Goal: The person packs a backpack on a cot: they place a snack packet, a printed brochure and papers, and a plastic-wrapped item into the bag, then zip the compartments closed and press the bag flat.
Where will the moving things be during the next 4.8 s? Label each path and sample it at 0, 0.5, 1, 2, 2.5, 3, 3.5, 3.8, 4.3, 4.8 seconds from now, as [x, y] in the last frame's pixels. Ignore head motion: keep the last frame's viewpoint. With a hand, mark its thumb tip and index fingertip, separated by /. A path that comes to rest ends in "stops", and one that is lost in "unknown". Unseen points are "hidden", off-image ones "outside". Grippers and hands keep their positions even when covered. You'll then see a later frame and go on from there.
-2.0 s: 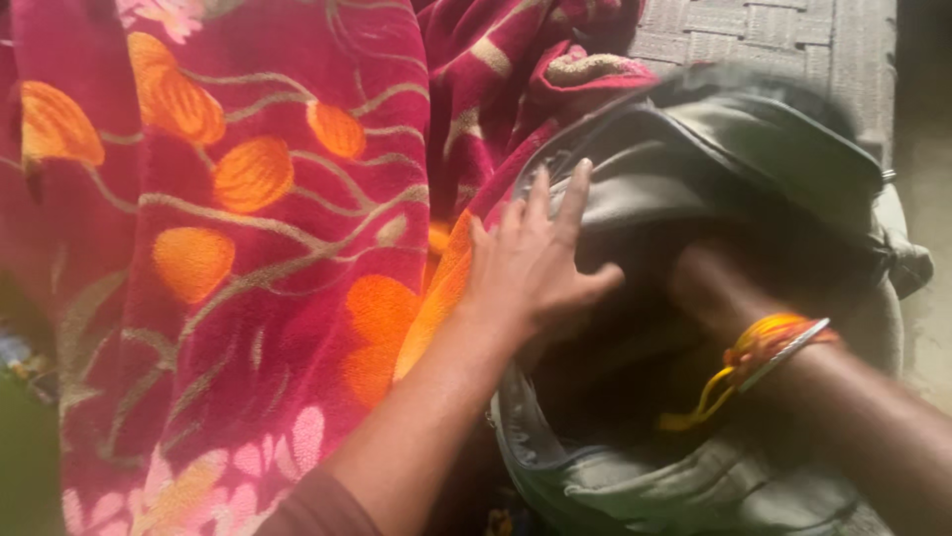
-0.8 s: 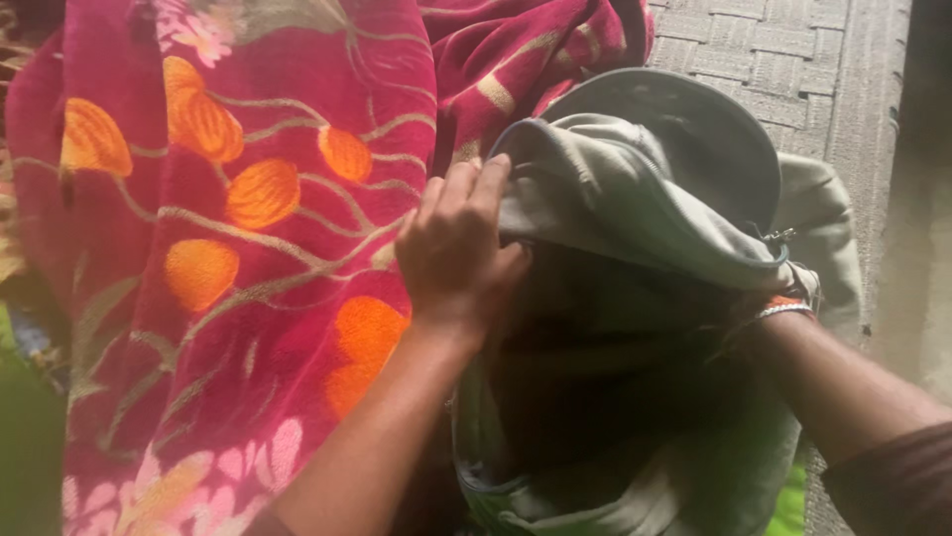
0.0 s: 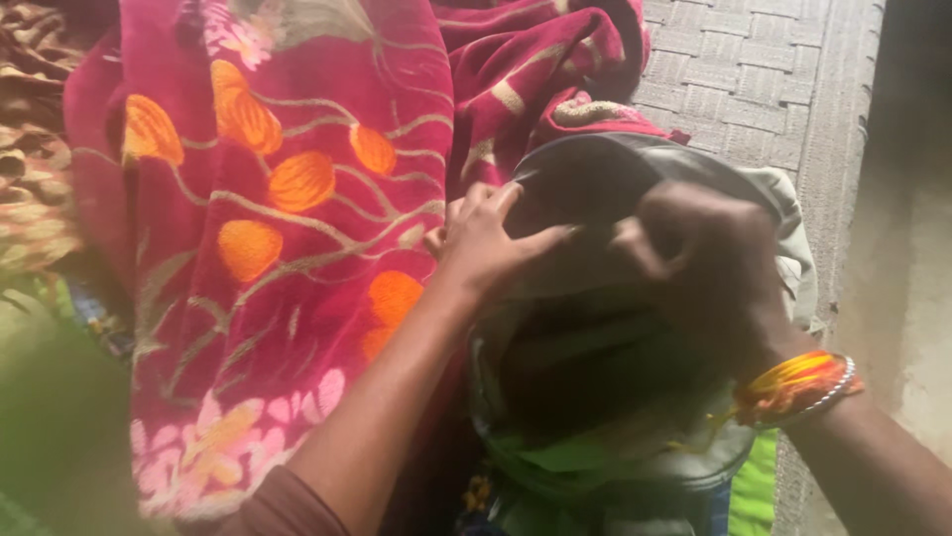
grey-green backpack: [632, 320] [620, 333] [633, 326] [634, 306] [650, 283] [648, 278] [644, 296] [636, 316] [629, 331] [639, 326]
left hand: [562, 242]/[521, 187] [498, 458]/[516, 452] [589, 320]/[554, 219] [542, 203]/[553, 163] [617, 97]/[608, 94] [602, 89]/[586, 74] [604, 129]/[615, 82] [580, 159]/[586, 126] [565, 233]/[576, 184] [570, 185]/[594, 118]
right hand: [632, 247]/[637, 206] [674, 377]/[674, 368] [657, 333]/[682, 262] [794, 149]/[827, 111] [584, 245]/[589, 233] [563, 262]/[570, 239] [570, 270]/[578, 236] [580, 321]/[586, 276] [615, 414]/[607, 362] [664, 214]/[732, 66]

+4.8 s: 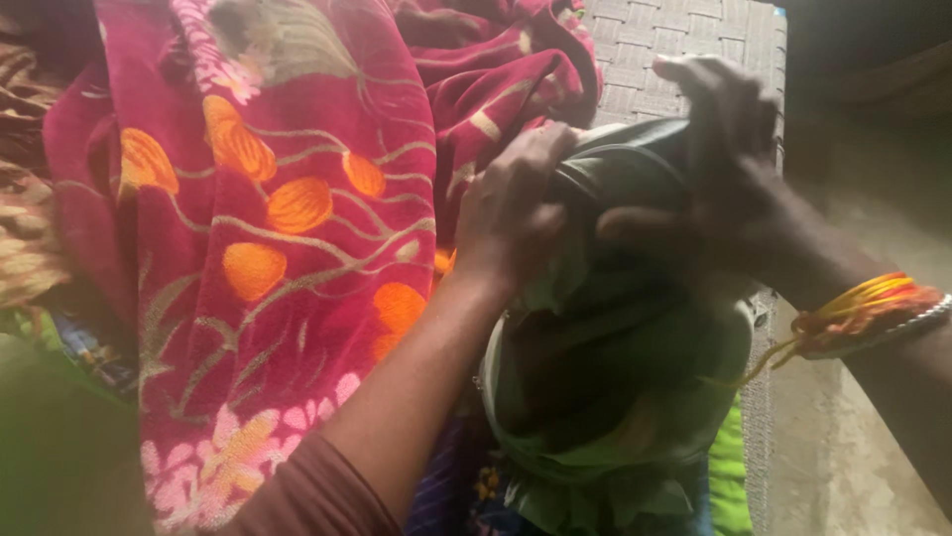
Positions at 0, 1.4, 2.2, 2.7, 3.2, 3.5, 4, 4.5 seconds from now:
grey-green backpack: [617, 305] [621, 331] [593, 325] [594, 295] [594, 285] [583, 304] stops
left hand: [552, 192]/[568, 137] [575, 174]/[548, 157] [433, 217]/[424, 213] [400, 231]/[400, 211] [485, 248]/[476, 230] [434, 229]/[441, 234] [454, 254]/[457, 257] [444, 236]/[479, 202]
right hand: [630, 211]/[671, 94] [648, 464]/[620, 407] [646, 379]/[619, 308] [679, 230]/[685, 177] [645, 215]/[630, 161] [666, 260]/[641, 221] [641, 286]/[623, 217] [595, 258]/[579, 179]

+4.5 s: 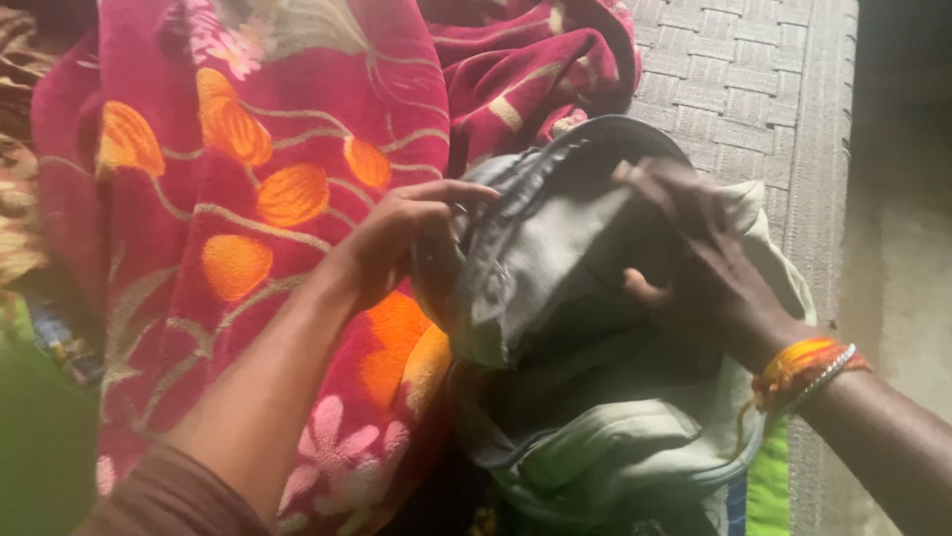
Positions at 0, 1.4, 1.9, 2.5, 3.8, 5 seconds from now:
grey-green backpack: [610, 328] [621, 337] [626, 337] [624, 339] [632, 340] [648, 359]
left hand: [444, 240]/[489, 201] [426, 221]/[413, 175] [533, 254]/[525, 230] [486, 237]/[443, 216] [484, 402]/[483, 393] [553, 427]/[543, 414]
right hand: [621, 275]/[609, 181] [703, 387]/[746, 426] [664, 166]/[689, 132] [652, 448]/[647, 435] [528, 423]/[490, 380] [574, 444]/[560, 409]

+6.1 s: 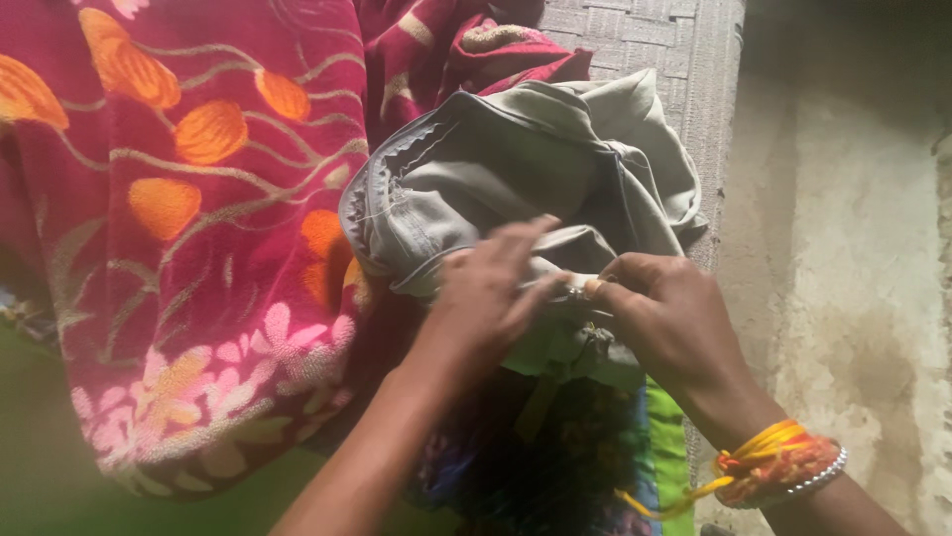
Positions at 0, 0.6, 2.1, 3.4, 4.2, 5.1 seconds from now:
grey-green backpack: [535, 216] [535, 211] [557, 188] [544, 240] [575, 166] [565, 165]
left hand: [545, 278]/[541, 229] [518, 283]/[522, 273] [435, 28]/outside [542, 77]/[531, 53] [519, 70]/[546, 29] [449, 62]/[469, 16]
right hand: [591, 284]/[591, 291] [693, 256]/[694, 261] [590, 260]/[590, 228] [612, 196]/[623, 150] [516, 190]/[513, 151] [520, 255]/[515, 230]

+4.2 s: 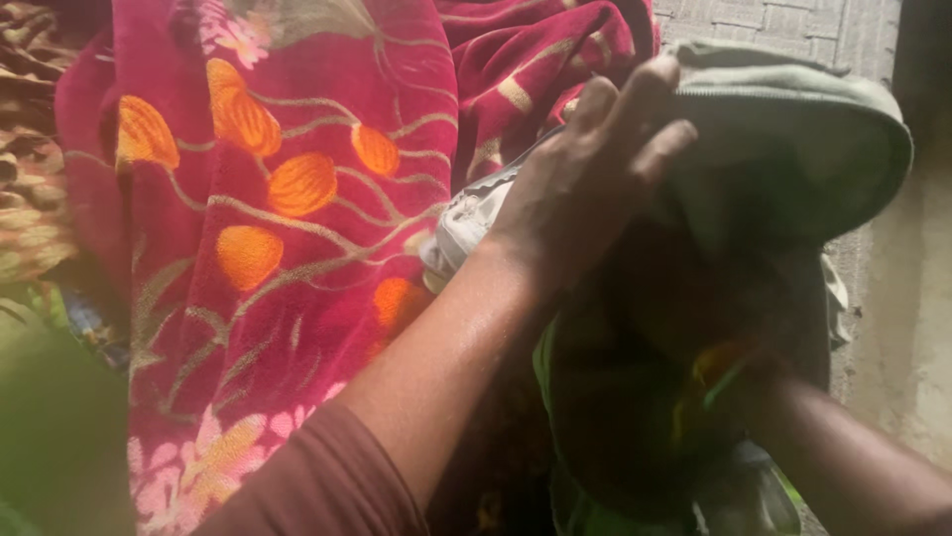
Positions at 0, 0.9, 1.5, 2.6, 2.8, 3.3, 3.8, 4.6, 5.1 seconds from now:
grey-green backpack: [684, 268] [670, 261] [677, 255] [639, 331] [629, 342] [628, 348] [623, 330] [636, 363] [636, 370]
left hand: [635, 161]/[676, 122] [551, 140]/[582, 96] [547, 118]/[561, 92] [628, 493]/[606, 465] outside [561, 304]/[512, 202] [547, 328]/[542, 296] [529, 512]/[502, 492] [533, 312]/[553, 238]
right hand: [605, 277]/[605, 232] [600, 349]/[596, 318] [657, 282]/[657, 259] [878, 272]/[824, 278] [717, 243]/[735, 190] [699, 347]/[760, 266] [796, 340]/[773, 287] [729, 331]/[715, 340] [782, 317]/[733, 251]

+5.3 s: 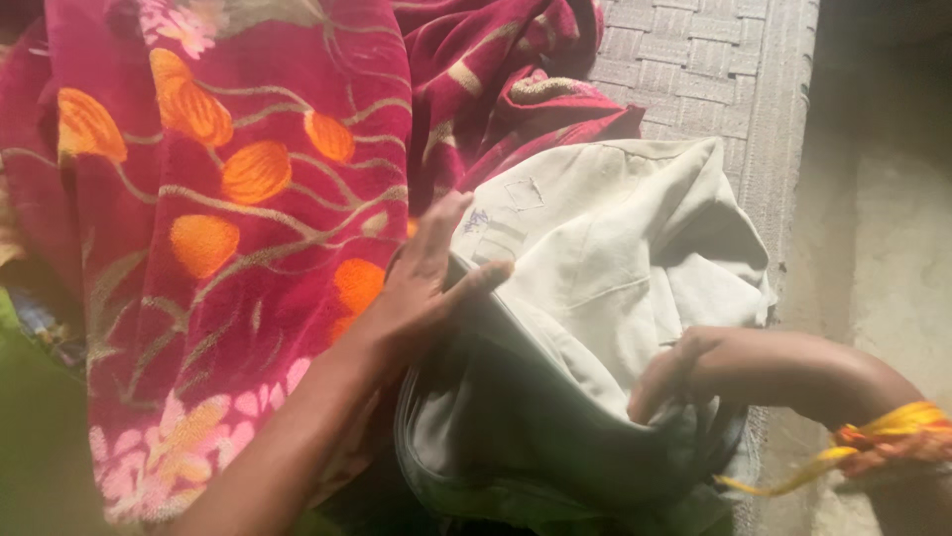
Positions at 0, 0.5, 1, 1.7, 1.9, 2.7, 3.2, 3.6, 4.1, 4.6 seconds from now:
grey-green backpack: [588, 328] [574, 327] [578, 330] [599, 305] [600, 310] [595, 298] [589, 306] [593, 306] [594, 306] [634, 220]
left hand: [513, 282]/[486, 208] [490, 381]/[474, 376] [493, 242]/[457, 243] [503, 176]/[508, 211] [559, 226]/[553, 214] [455, 122]/[406, 99] [502, 352]/[486, 302] [473, 296]/[478, 243] [485, 221]/[435, 181] [408, 193]/[416, 141]
right hand: [682, 393]/[654, 408] [659, 264]/[726, 220] [668, 242]/[766, 220] [761, 210]/[748, 188] [732, 227]/[734, 208] [778, 187]/[894, 130] [648, 340]/[653, 293] [700, 314]/[694, 272] [666, 253]/[723, 180] [824, 224]/[857, 154]

